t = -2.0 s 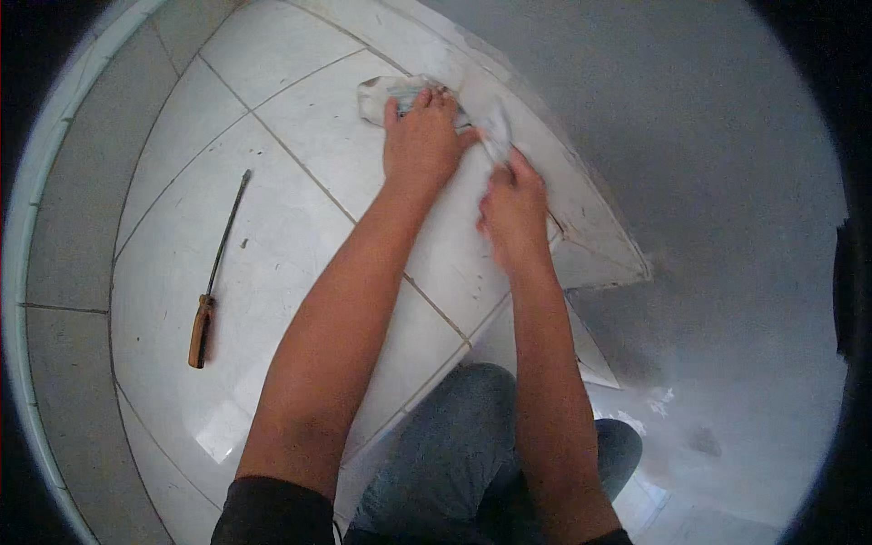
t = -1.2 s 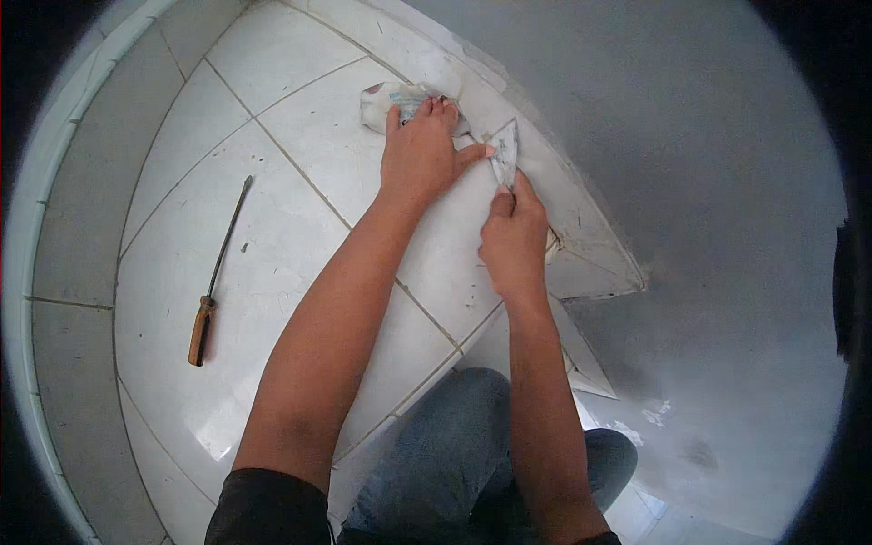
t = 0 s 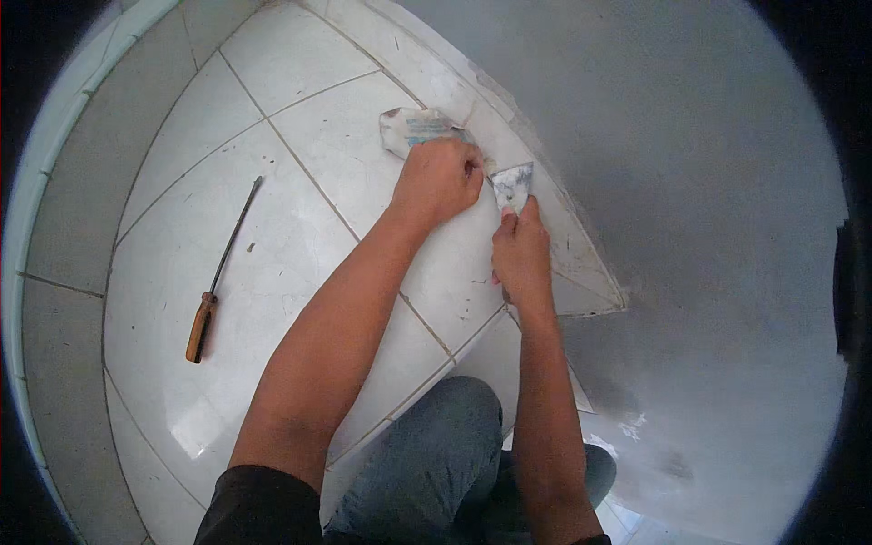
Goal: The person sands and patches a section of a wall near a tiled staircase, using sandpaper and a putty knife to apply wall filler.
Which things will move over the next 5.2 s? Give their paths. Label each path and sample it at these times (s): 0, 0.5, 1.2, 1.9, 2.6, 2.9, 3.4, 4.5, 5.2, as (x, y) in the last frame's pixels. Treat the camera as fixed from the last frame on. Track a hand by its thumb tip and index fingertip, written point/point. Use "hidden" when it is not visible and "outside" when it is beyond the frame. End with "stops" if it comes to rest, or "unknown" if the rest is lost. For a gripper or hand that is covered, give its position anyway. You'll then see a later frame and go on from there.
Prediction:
metal putty knife with brown handle: (511, 200) (502, 188) (505, 190) (488, 156) (499, 185) (502, 184) (518, 207) (530, 221) (454, 116)
worn piece of sandpaper: (422, 131) (422, 131) (422, 131) (422, 131) (422, 131) (422, 131) (422, 131) (412, 123) (346, 100)
left hand: (478, 172)/(474, 166) (482, 192)/(488, 179) (475, 193)/(490, 174) (469, 182)/(479, 158) (463, 182)/(476, 167) (465, 186)/(476, 171) (460, 166)/(469, 152) (436, 147)/(420, 117) (390, 127)/(355, 103)
right hand: (503, 214)/(512, 206) (490, 207)/(512, 196) (488, 203)/(507, 192) (485, 188)/(506, 168) (489, 208)/(514, 188) (489, 207)/(513, 188) (510, 225)/(524, 208) (527, 234)/(529, 234) (458, 143)/(468, 136)

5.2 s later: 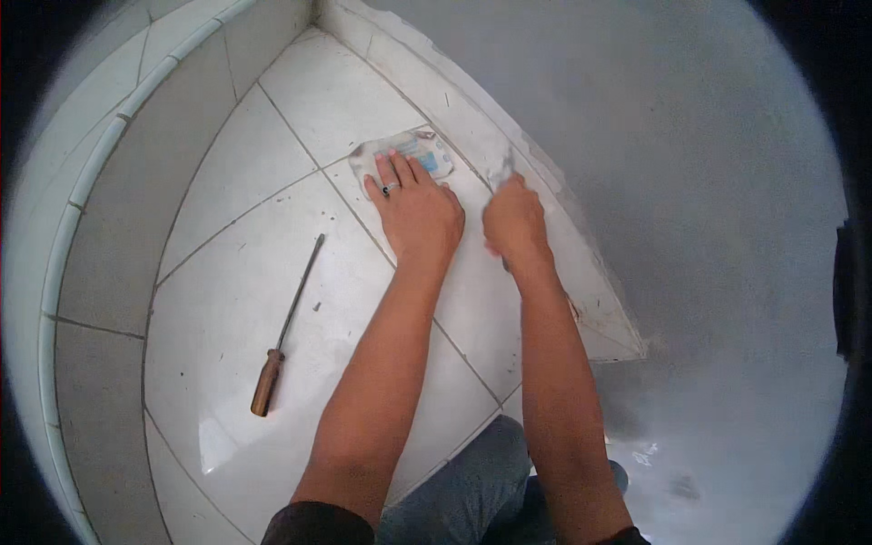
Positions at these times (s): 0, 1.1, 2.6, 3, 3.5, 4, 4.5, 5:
metal putty knife with brown handle: (499, 177) (542, 280) (455, 124) (444, 113) (453, 121) (477, 147) (527, 217) (509, 209)
worn piece of sandpaper: (403, 159) (434, 139) (402, 138) (401, 133) (403, 135) (412, 142) (427, 154) (432, 157)
left hand: (440, 187)/(406, 158) (442, 154)/(428, 166) (364, 128)/(391, 142) (366, 127)/(391, 143) (362, 128)/(386, 144) (368, 125)/(388, 150) (385, 122)/(397, 155) (392, 121)/(402, 156)
right hand: (502, 205)/(510, 196) (535, 293)/(526, 297) (458, 126)/(447, 131) (449, 123)/(439, 124) (460, 130)/(450, 135) (488, 164)/(478, 164) (536, 233)/(522, 227) (515, 214)/(502, 206)

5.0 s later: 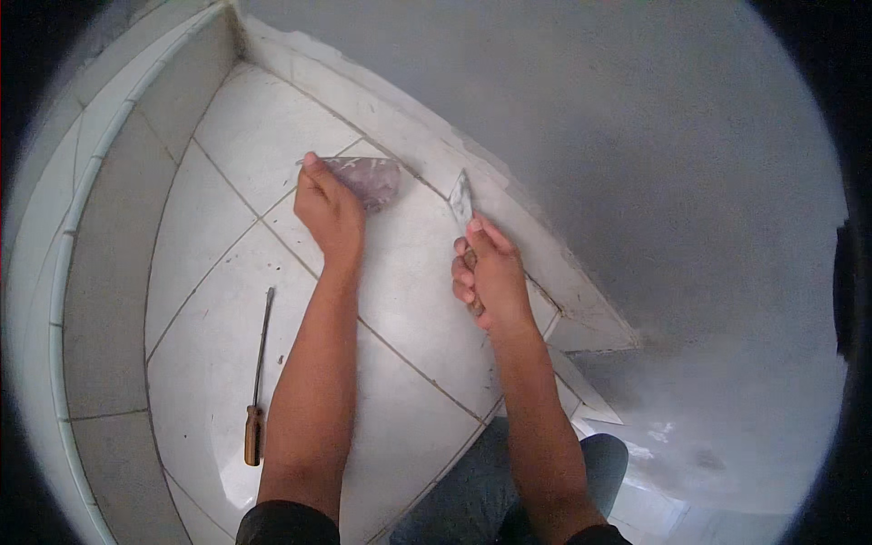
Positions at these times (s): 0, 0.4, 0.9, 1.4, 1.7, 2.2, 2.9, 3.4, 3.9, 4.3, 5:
metal putty knife with brown handle: (462, 213) (516, 254) (602, 363) (497, 232) (500, 238) (586, 407) (650, 414) (664, 426) (663, 428) (655, 425) (620, 378)
worn piece of sandpaper: (361, 180) (360, 178) (394, 174) (379, 169) (381, 173) (388, 161) (566, 284) (595, 321) (583, 301) (584, 300) (573, 319)
left hand: (312, 154)/(335, 184) (314, 154)/(335, 182) (376, 149)/(373, 166) (364, 147)/(365, 171) (360, 146)/(361, 173) (395, 155)/(387, 171) (603, 307)/(560, 276) (619, 324)/(578, 289) (622, 317)/(569, 283) (620, 322)/(574, 285) (609, 340)/(580, 316)
right hand: (467, 218)/(456, 209) (525, 274)/(513, 260) (608, 380)/(599, 356) (502, 251)/(484, 253) (498, 255)/(484, 246) (593, 422)/(585, 398) (654, 431)/(645, 407) (667, 440)/(659, 416) (666, 449)/(660, 421) (656, 446)/(653, 418) (614, 391)/(611, 376)

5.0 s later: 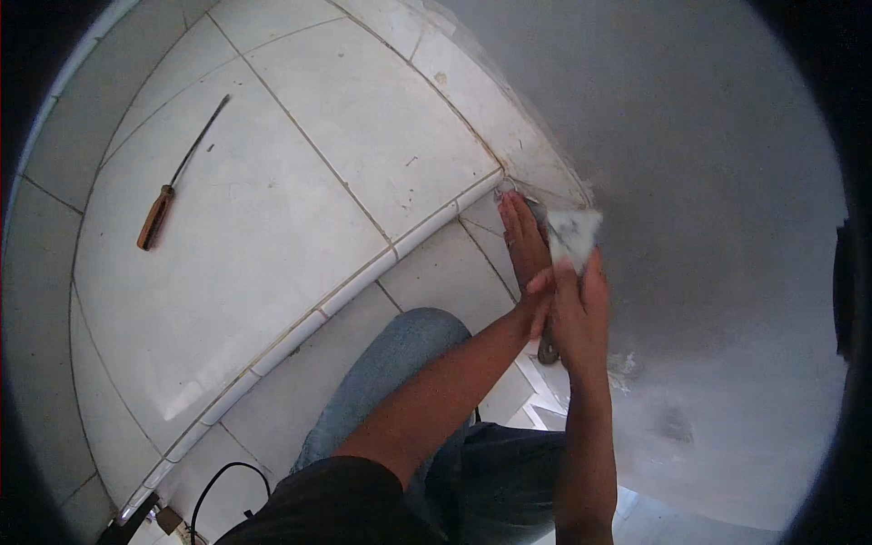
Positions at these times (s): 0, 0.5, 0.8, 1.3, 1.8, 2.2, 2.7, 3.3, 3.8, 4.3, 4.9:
metal putty knife with brown handle: (571, 249) (538, 178) (536, 180) (539, 190) (532, 186) (531, 180) (518, 163) (528, 198) (523, 184) (547, 226) (545, 227)
worn piece of sandpaper: (523, 203) (506, 199) (504, 203) (503, 197) (499, 200) (500, 197) (500, 202) (501, 207) (500, 205) (506, 211) (512, 217)
left hand: (563, 231)/(531, 203) (554, 249)/(529, 228) (550, 248)/(529, 230) (550, 242)/(533, 228) (546, 229)/(533, 223) (551, 230)/(532, 216) (541, 220)/(529, 211) (553, 235)/(529, 223) (548, 228)/(531, 220) unknown
right hand: (564, 261)/(561, 251) (527, 194)/(535, 190) (524, 196)/(530, 192) (523, 198)/(525, 197) (519, 190)/(524, 190) (515, 190)/(522, 188) (509, 185)/(517, 181) (513, 210)/(521, 206) (515, 202)/(522, 198) (536, 231)/(534, 224) (535, 227)/(533, 221)

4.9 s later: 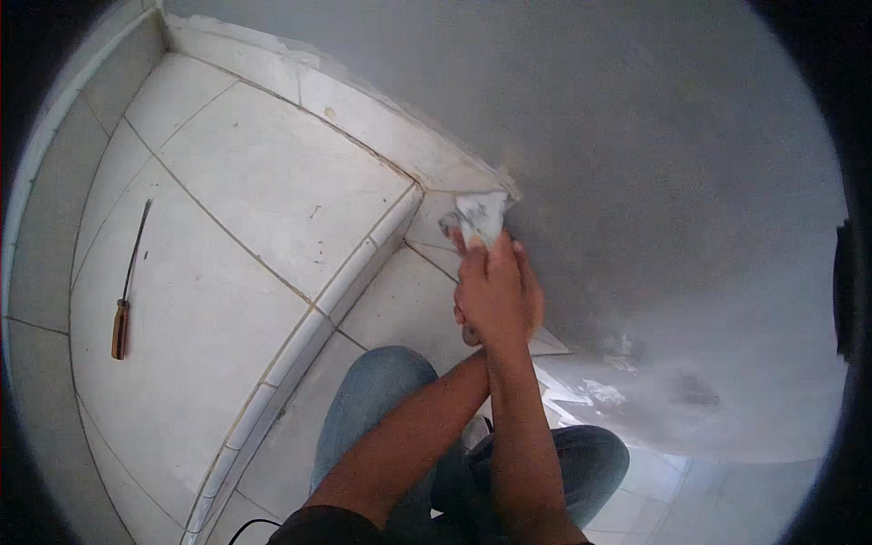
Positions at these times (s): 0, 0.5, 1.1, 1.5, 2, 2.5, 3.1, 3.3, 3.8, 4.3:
metal putty knife with brown handle: (482, 229) (585, 237) (604, 321) (614, 328) (608, 321) (603, 317) (603, 319) (604, 319) (601, 326) (597, 329)
worn piece of sandpaper: (452, 226) (461, 201) (444, 154) (493, 202) (496, 208) (434, 148) (489, 193) (443, 151) (428, 156) (479, 181)
left hand: (509, 243)/(493, 237) (509, 212)/(452, 191) (537, 201)/(451, 164) (558, 222)/(467, 181) (542, 215)/(465, 172) (534, 190)/(437, 149) (547, 221)/(458, 172) (535, 191)/(439, 149) (520, 195)/(438, 154) (557, 236)/(476, 185)
right hand: (470, 234)/(469, 226) (574, 257)/(563, 261) (601, 329)/(585, 322) (610, 332)/(591, 325) (607, 335)/(590, 328) (603, 329)/(585, 319) (602, 330)/(584, 321) (602, 328)/(585, 320) (601, 333)/(586, 326) (593, 338)/(582, 326)

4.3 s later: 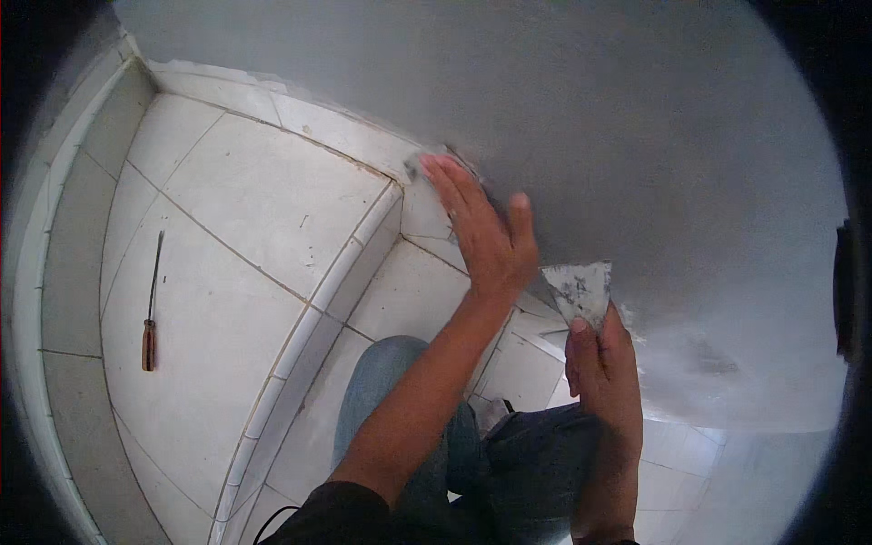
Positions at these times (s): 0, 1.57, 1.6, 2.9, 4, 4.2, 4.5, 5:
metal putty knife with brown handle: (582, 307) (618, 304) (617, 306) (428, 205) (371, 156) (365, 149) (392, 200) (390, 171)
worn piece of sandpaper: (448, 172) (360, 139) (369, 147) (322, 125) (315, 122) stops
left hand: (532, 216)/(448, 176) (446, 137)/(365, 126) (451, 141)/(371, 130) (326, 132)/(303, 101) (296, 123)/(298, 97) stops
right hand: (577, 317)/(568, 305) (606, 318)/(590, 304) (609, 317)/(593, 303) (441, 207)/(429, 245) (379, 158)/(371, 188) (375, 157)/(368, 188) (387, 202)/(408, 190) (390, 187)/(407, 177)

